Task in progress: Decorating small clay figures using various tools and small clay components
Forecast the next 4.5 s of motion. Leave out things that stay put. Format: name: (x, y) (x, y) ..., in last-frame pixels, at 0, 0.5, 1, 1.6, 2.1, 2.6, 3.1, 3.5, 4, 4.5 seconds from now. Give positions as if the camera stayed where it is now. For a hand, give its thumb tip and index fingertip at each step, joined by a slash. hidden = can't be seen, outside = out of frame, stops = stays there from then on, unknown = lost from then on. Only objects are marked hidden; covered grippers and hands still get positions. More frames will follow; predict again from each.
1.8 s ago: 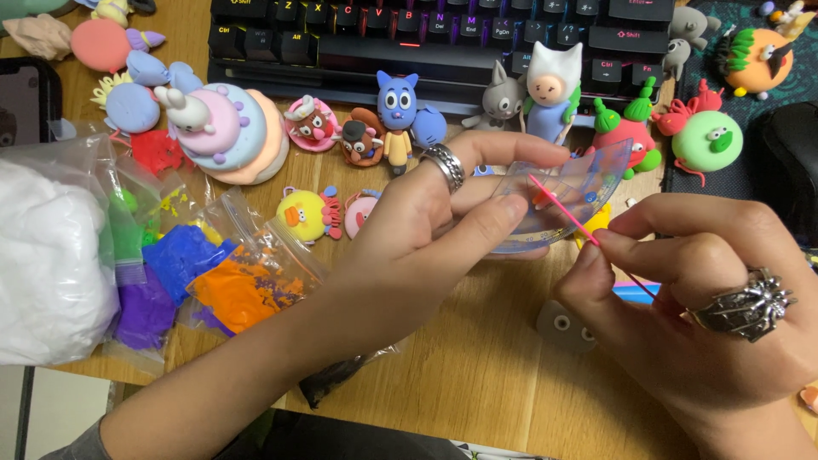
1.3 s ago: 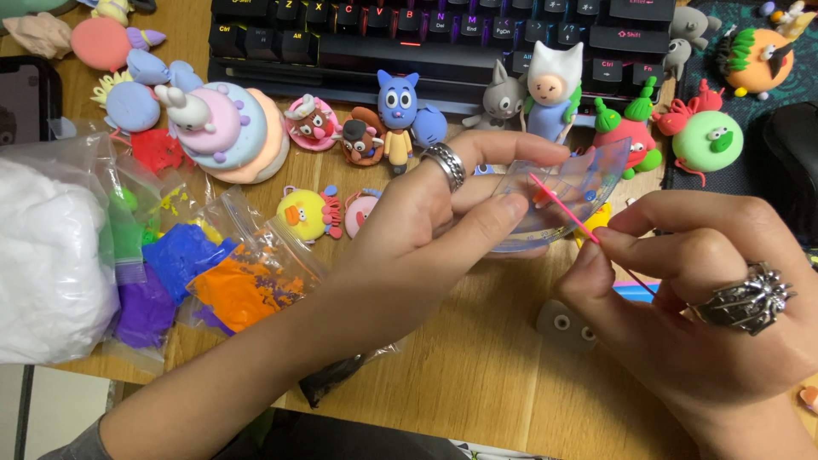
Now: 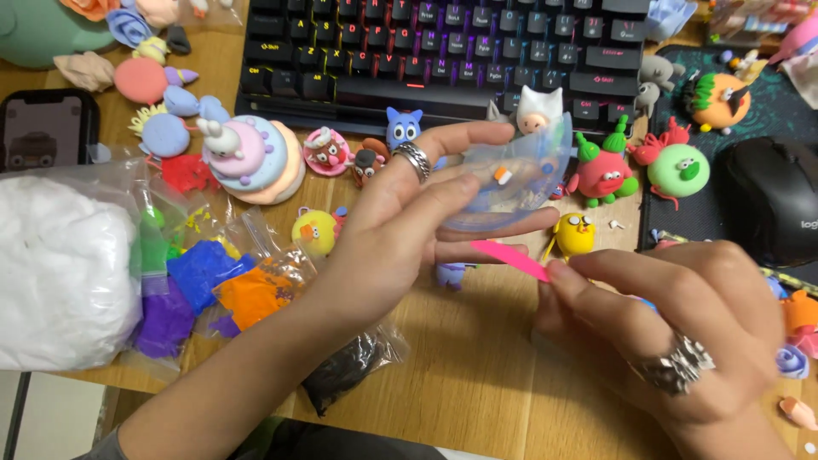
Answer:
clear plastic protractor: (511, 179) (510, 179) (507, 180) (538, 220) (541, 222) (546, 213) (523, 188) (539, 203) stops
pink plastic sculpting knife: (542, 272) (553, 274) (560, 275) (603, 339) (610, 291) (591, 257) (691, 212) (588, 252) (584, 247) (579, 243)
small orange and white clay piece: (502, 175) (500, 175) (497, 174) (529, 217) (530, 217) (533, 210) (513, 188) (526, 203) stops
left hand: (479, 176)/(514, 139) (472, 181)/(511, 142) (474, 176)/(508, 139) (502, 212)/(541, 183) (504, 212)/(544, 182) (505, 219)/(546, 172) (484, 192)/(522, 156) (499, 207)/(537, 168) stops
right hand: (539, 287)/(559, 273) (557, 272)/(573, 294) (570, 260)/(601, 299) (603, 333)/(602, 335) (619, 285)/(605, 283) (588, 251)/(607, 263) (703, 223)/(683, 219) (581, 252)/(607, 250) (581, 240)/(597, 260) (580, 234)/(595, 255)

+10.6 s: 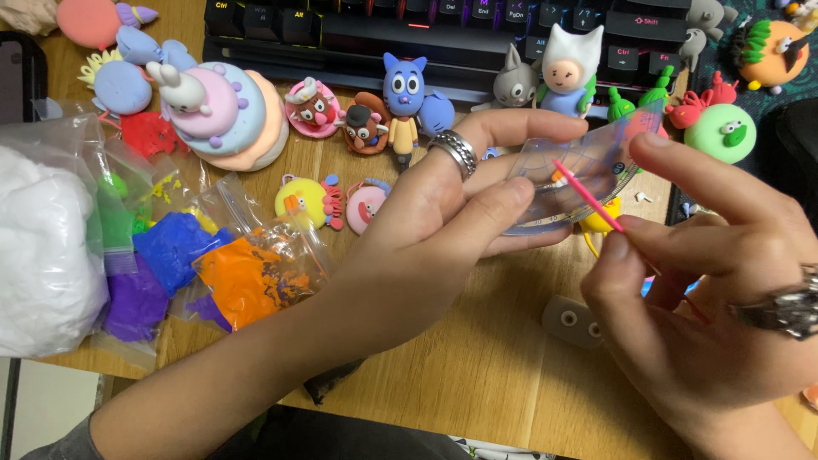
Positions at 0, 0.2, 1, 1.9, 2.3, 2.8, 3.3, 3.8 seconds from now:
clear plastic protractor: (576, 172) (578, 174) (585, 200) (583, 194) (584, 192) (584, 189) (586, 180) (577, 162)
pink plastic sculpting knife: (621, 231) (656, 238) (624, 249) (608, 246) (607, 243) (604, 241) (592, 243) (590, 263)
small orange and white clay piece: (561, 175) (563, 175) (571, 195) (567, 191) (568, 189) (568, 182) (570, 176) (563, 159)
left hand: (531, 184)/(575, 134) (525, 179)/(573, 131) (539, 183)/(597, 122) (536, 180)/(586, 113) (535, 182)/(590, 110) (535, 179)/(592, 115) (533, 174)/(591, 113) (523, 158)/(584, 97)
right hand: (620, 223)/(642, 249) (663, 237)/(667, 223) (620, 258)/(632, 280) (606, 254)/(605, 266) (610, 251)/(615, 255) (614, 235)/(613, 247) (609, 237)/(612, 254) (590, 279)/(580, 276)

